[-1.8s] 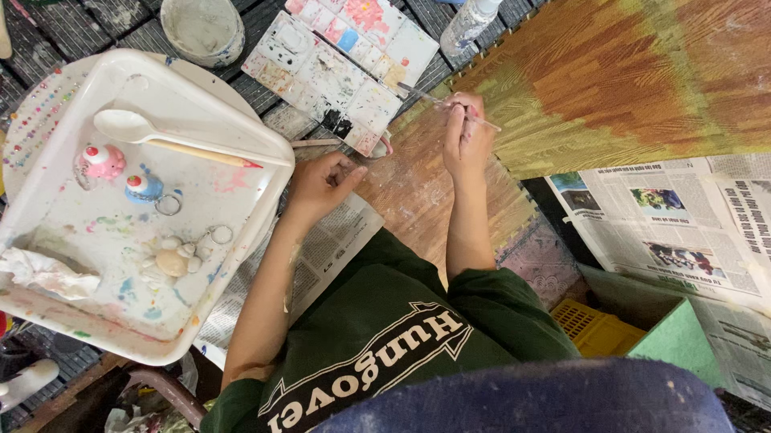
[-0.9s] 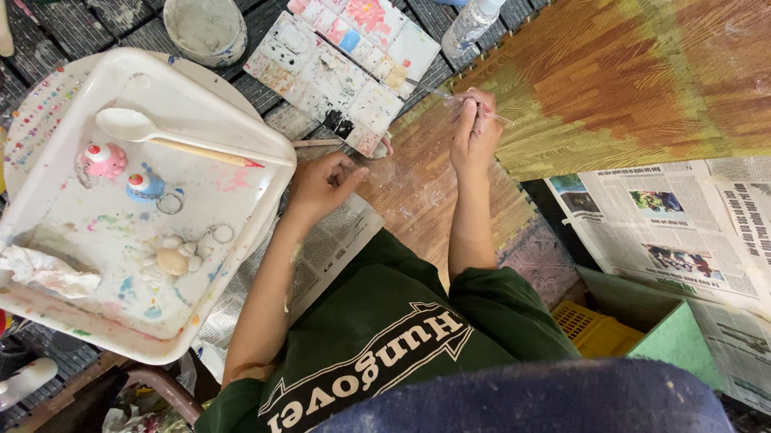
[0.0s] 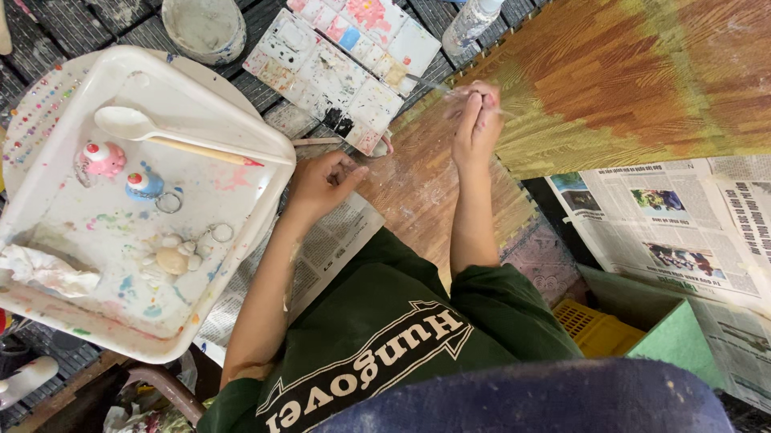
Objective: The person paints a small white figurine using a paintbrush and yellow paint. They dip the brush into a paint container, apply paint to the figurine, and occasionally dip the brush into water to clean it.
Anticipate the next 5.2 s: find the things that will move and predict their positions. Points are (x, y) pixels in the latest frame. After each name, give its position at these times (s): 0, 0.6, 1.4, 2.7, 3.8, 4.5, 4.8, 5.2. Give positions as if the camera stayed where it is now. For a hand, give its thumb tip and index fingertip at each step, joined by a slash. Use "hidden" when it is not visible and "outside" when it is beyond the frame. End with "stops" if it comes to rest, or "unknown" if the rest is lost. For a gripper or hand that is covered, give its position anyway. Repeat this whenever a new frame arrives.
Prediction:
thin paintbrush: (459, 95) (453, 103) (451, 102) (458, 96) (257, 158) (223, 187) (240, 188) (261, 181)
small white figurine keychain: (172, 259) (172, 259) (172, 259) (172, 259) (172, 259) (190, 276) (176, 280) (167, 244)
left hand: (365, 174)/(351, 174) (365, 174)/(351, 173) (365, 175)/(353, 172) (366, 175)/(353, 174) (164, 311)/(115, 312) (206, 301)/(158, 292) (179, 297)/(156, 289) (175, 272)/(167, 260)
right hand: (478, 92)/(466, 92) (463, 100)/(453, 103) (459, 100)/(452, 97) (475, 89)/(461, 89) (281, 154)/(287, 152) (241, 167)/(238, 170) (239, 183)/(241, 178) (265, 171)/(258, 174)

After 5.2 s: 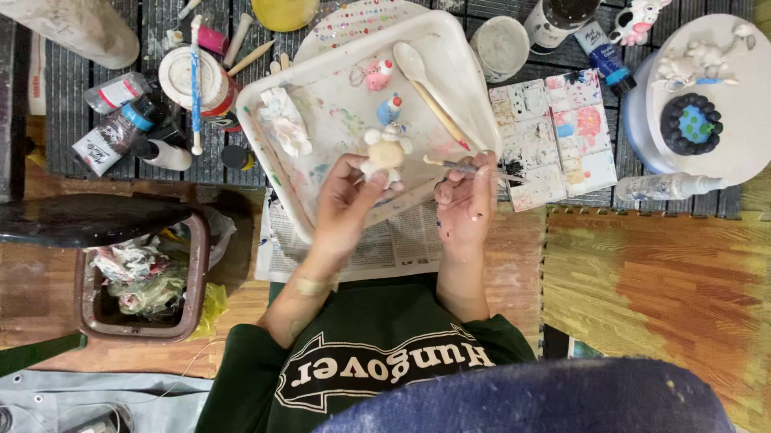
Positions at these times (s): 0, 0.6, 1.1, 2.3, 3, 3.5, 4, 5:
thin paintbrush: (475, 170) (641, 241) (641, 236) (646, 221) (648, 224) (663, 240) (613, 210) (465, 186)
small white figurine keychain: (384, 155) (397, 159) (390, 162) (391, 164) (389, 163) (390, 163) (396, 163) (369, 148)
left hand: (380, 178)/(380, 166) (400, 185)/(392, 172) (389, 185)/(381, 171) (389, 186)/(381, 170) (388, 186)/(380, 170) (387, 185)/(381, 173) (396, 183)/(389, 169) (369, 173)/(361, 160)
right hand: (486, 167)/(476, 165) (643, 227)/(639, 227) (638, 221)/(627, 222) (632, 205)/(630, 206) (629, 210)/(635, 208) (642, 220)/(651, 219) (615, 195)/(614, 196) (428, 171)/(435, 163)

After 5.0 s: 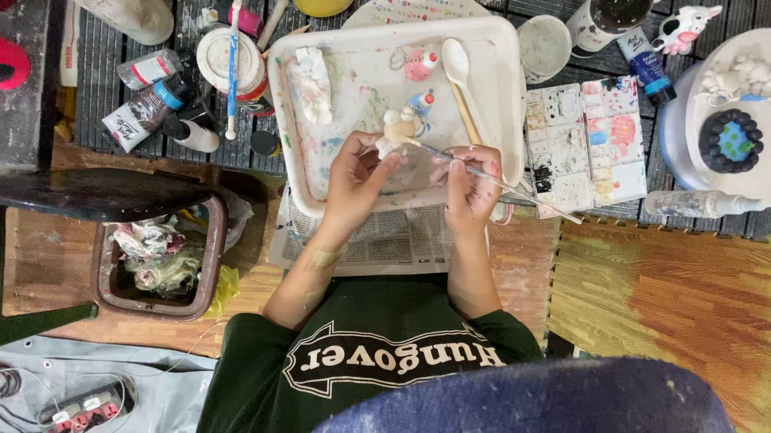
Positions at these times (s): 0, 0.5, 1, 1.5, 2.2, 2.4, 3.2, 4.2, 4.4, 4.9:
thin paintbrush: (492, 179) (485, 165) (501, 177) (484, 198) (494, 191) (506, 190) (494, 186) (509, 169) (511, 167) (504, 196)
small white figurine keychain: (396, 132) (399, 135) (397, 135) (402, 139) (403, 141) (402, 140) (400, 142) stops
right hand: (455, 161)/(463, 153) (461, 149)/(468, 151) (472, 155)/(479, 153) (450, 168)/(462, 164) (462, 164)/(474, 157) (476, 162)/(486, 158) (466, 170)/(476, 161) (477, 154)/(475, 151) (479, 151)/(480, 147) (479, 173)/(479, 165)

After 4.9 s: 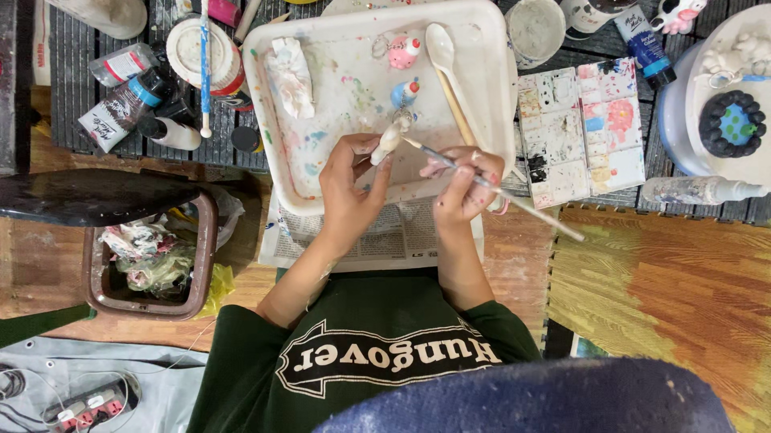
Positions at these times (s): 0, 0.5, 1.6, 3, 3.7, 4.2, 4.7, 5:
thin paintbrush: (494, 189) (482, 201) (481, 207) (671, 226) (677, 236) (668, 240) (461, 218) (450, 220)
small white figurine keychain: (389, 140) (389, 139) (389, 139) (358, 138) (356, 140) (357, 139) (365, 145) (356, 153)
left hand: (389, 158)/(374, 144) (388, 157)/(373, 145) (388, 159)/(373, 145) (353, 161)/(347, 145) (349, 163)/(343, 146) (354, 161)/(342, 141) (345, 169)/(348, 156) (354, 170)/(346, 171)
right hand: (468, 166)/(468, 157) (452, 179)/(455, 167) (456, 188)/(455, 178) (644, 194)/(645, 201) (647, 205)/(647, 212) (660, 206)/(663, 207) (430, 193)/(438, 192) (423, 199)/(440, 194)

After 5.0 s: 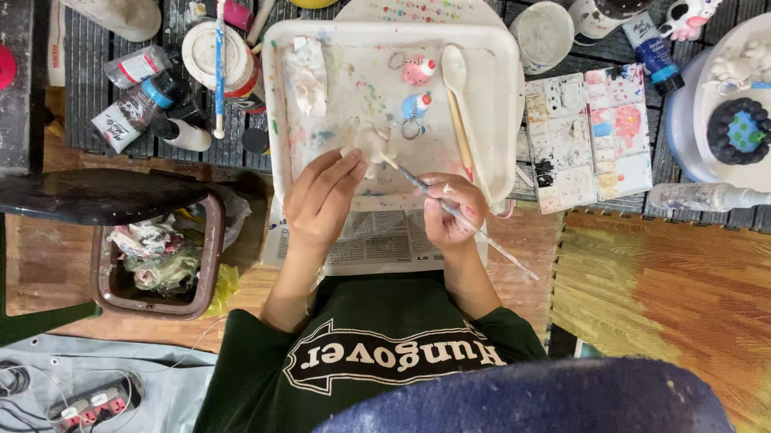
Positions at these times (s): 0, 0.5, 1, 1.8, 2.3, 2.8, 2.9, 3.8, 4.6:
thin paintbrush: (458, 215) (458, 214) (500, 170) (494, 216) (494, 212) (523, 202) (528, 184) (477, 154) (554, 189)
small white figurine keychain: (365, 148) (369, 143) (377, 153) (378, 154) (375, 152) (370, 157) (361, 152) (360, 141) (379, 123)
left hand: (363, 165)/(355, 165) (363, 169)/(358, 163) (362, 181)/(363, 172) (362, 178)/(360, 170) (360, 176)/(359, 167) (359, 174)/(347, 162) (355, 169)/(336, 156) (344, 162)/(343, 158) (366, 149)/(364, 146)
right hand: (431, 194)/(448, 189) (426, 191)/(434, 187) (449, 168)/(442, 172) (441, 187)/(440, 183) (438, 190)/(435, 191) (480, 177)/(493, 173) (497, 161)/(496, 154) (459, 146)/(449, 140) (558, 170)/(552, 166)

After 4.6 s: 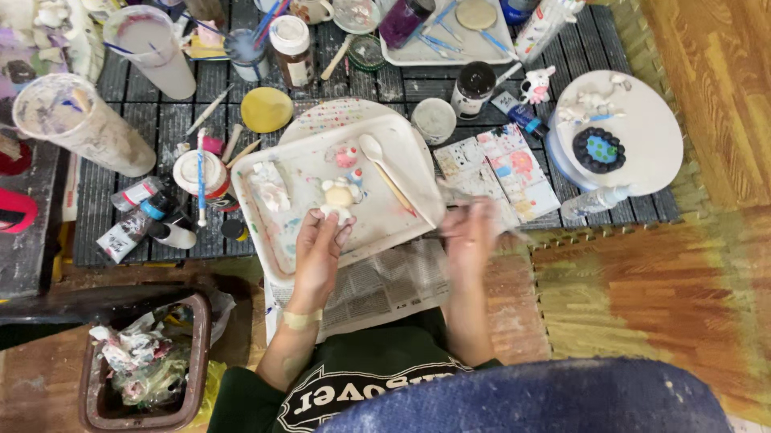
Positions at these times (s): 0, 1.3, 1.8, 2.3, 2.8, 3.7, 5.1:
thin paintbrush: (479, 220) (610, 237) (610, 240) (446, 219) (401, 222) (404, 218) (415, 239)
small white figurine keychain: (337, 197) (396, 207) (392, 209) (302, 208) (314, 211) (318, 211) (330, 221)
left hand: (331, 217)/(330, 216) (393, 226)/(390, 211) (387, 227)/(385, 219) (313, 228)/(296, 220) (324, 233)/(306, 227) (324, 233)/(312, 228) (335, 237)/(316, 231)
right hand: (477, 206)/(473, 204) (592, 224)/(591, 224) (591, 223)/(591, 223) (438, 210)/(441, 210) (379, 218)/(381, 210) (384, 212)/(383, 208) (381, 227)/(387, 220)

